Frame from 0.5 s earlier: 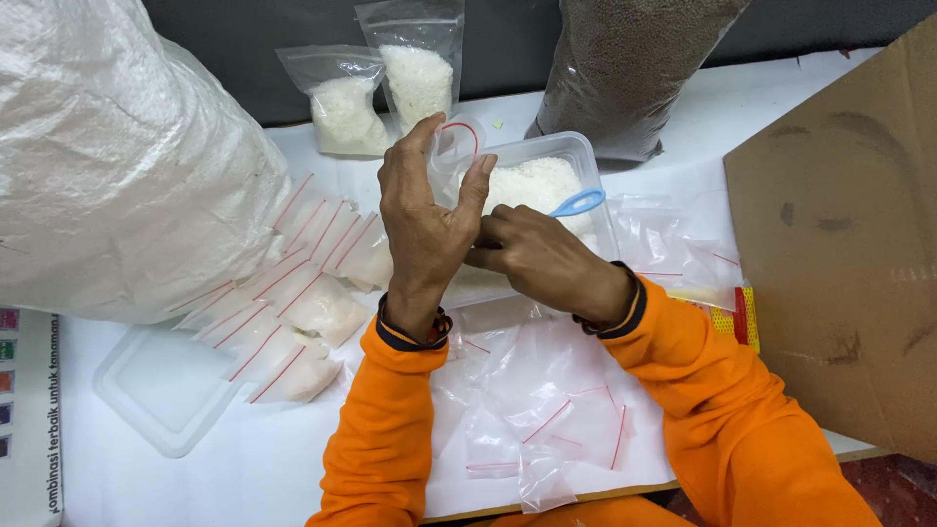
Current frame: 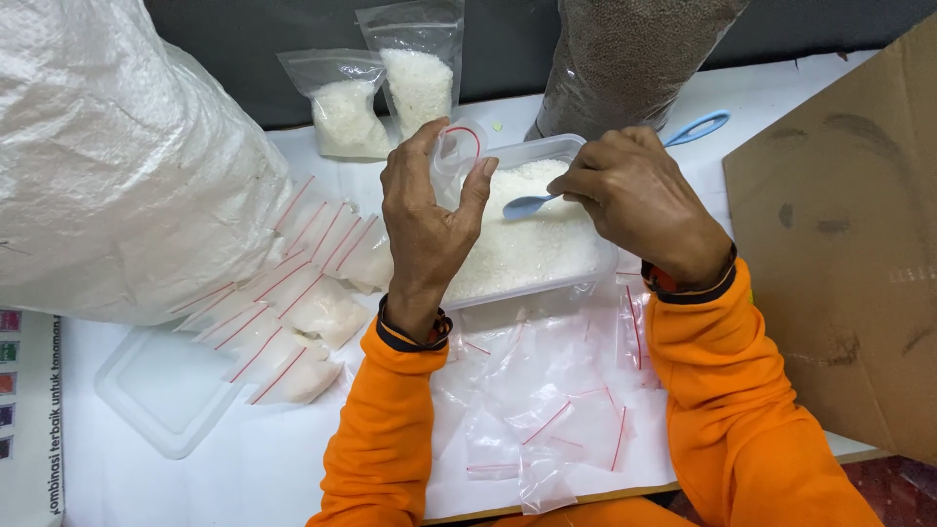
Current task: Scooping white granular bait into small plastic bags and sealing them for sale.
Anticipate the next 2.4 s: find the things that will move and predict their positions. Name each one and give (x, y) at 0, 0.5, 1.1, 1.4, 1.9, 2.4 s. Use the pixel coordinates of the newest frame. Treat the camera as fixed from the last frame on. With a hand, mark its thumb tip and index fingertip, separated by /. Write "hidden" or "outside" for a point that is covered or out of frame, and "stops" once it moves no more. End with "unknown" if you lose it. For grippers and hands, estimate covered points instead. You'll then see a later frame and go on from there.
light blue plastic spoon: (615, 167) (654, 179) (581, 179) (617, 158) (632, 147) (686, 126)
small clear zip bag with red seal: (457, 161) (480, 173) (482, 174) (483, 175) (498, 196) (483, 181)
left hand: (489, 162)/(446, 124) (508, 188)/(479, 135) (504, 187)/(481, 135) (507, 191)/(481, 133) (519, 217)/(508, 154) (505, 199)/(481, 146)
right hand: (568, 192)/(561, 195) (598, 204)/(599, 203) (537, 208)/(535, 212) (573, 181)/(573, 181) (578, 161)/(579, 162) (618, 150)/(608, 154)

